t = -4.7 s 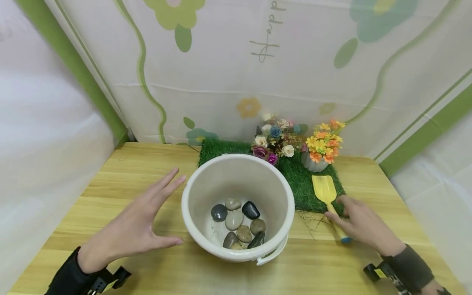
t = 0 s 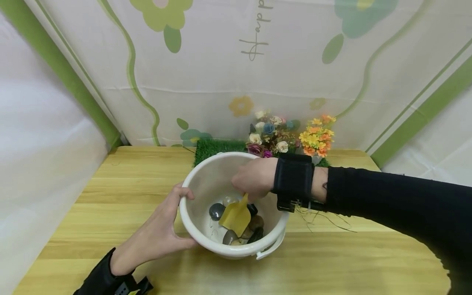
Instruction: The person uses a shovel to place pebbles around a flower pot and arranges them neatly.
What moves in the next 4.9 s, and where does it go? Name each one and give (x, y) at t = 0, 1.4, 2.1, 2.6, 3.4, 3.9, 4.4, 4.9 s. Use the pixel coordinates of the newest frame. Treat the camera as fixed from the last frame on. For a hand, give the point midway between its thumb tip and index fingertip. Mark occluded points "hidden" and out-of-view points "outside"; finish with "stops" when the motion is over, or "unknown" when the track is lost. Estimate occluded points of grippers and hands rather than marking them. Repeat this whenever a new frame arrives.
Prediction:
yellow toy shovel: (239, 211) (239, 213) (237, 214) (232, 224) (231, 223) (231, 221) (232, 217) (233, 212)
gray-brown oval pebble: (229, 237) (228, 237) (226, 236) (215, 239) (214, 239) (214, 238) (214, 234) (213, 231)
right hand: (251, 196) (254, 199) (252, 198) (248, 211) (248, 212) (248, 208) (249, 205) (246, 204)

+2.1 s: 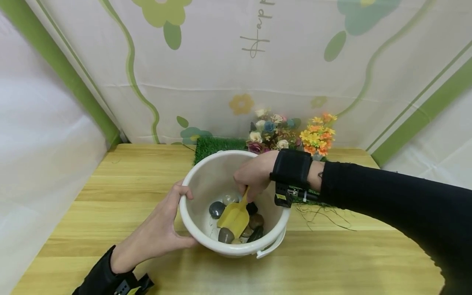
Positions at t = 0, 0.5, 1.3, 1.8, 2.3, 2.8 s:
yellow toy shovel: (237, 213) (232, 223) (231, 222) (231, 220) (232, 216) (233, 211)
gray-brown oval pebble: (226, 235) (215, 238) (214, 237) (214, 236) (214, 233) (213, 229)
right hand: (252, 197) (248, 210) (248, 211) (248, 207) (249, 204) (246, 203)

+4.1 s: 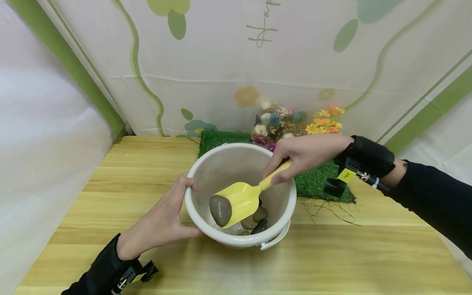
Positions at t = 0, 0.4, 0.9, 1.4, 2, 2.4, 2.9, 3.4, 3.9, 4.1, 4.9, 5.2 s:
yellow toy shovel: (251, 193) (269, 183) (317, 163) (344, 159) (357, 167) (361, 172) (356, 171) stops
gray-brown oval pebble: (221, 210) (235, 195) (281, 163) (314, 151) (330, 157) (335, 162) stops
right hand: (269, 184) (291, 175) (345, 159) (377, 161) (386, 172) (389, 178) (384, 180) (381, 179) (378, 176) (377, 174) stops

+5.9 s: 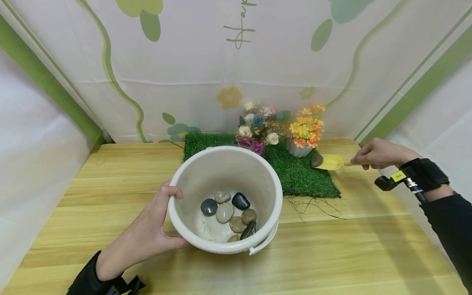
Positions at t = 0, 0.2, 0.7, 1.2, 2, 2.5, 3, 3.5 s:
yellow toy shovel: (339, 163) (338, 163) (349, 159) (360, 144) (323, 133) (278, 157) (253, 182) (242, 191)
right hand: (357, 165) (358, 165) (373, 165) (394, 153) (358, 140) (309, 154) (272, 176) (259, 180)

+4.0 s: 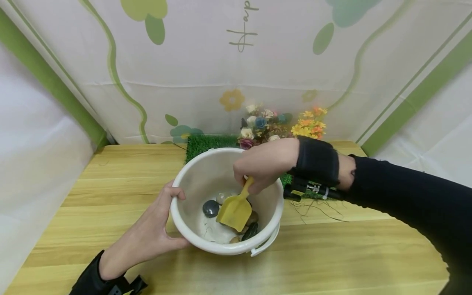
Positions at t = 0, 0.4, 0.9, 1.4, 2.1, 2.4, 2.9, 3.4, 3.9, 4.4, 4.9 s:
yellow toy shovel: (240, 205) (236, 209) (234, 211) (233, 211) (232, 212) (235, 220) (235, 216) (231, 212) stops
right hand: (254, 190) (246, 195) (246, 195) (246, 193) (244, 190) (246, 198) (246, 196) (245, 195) stops

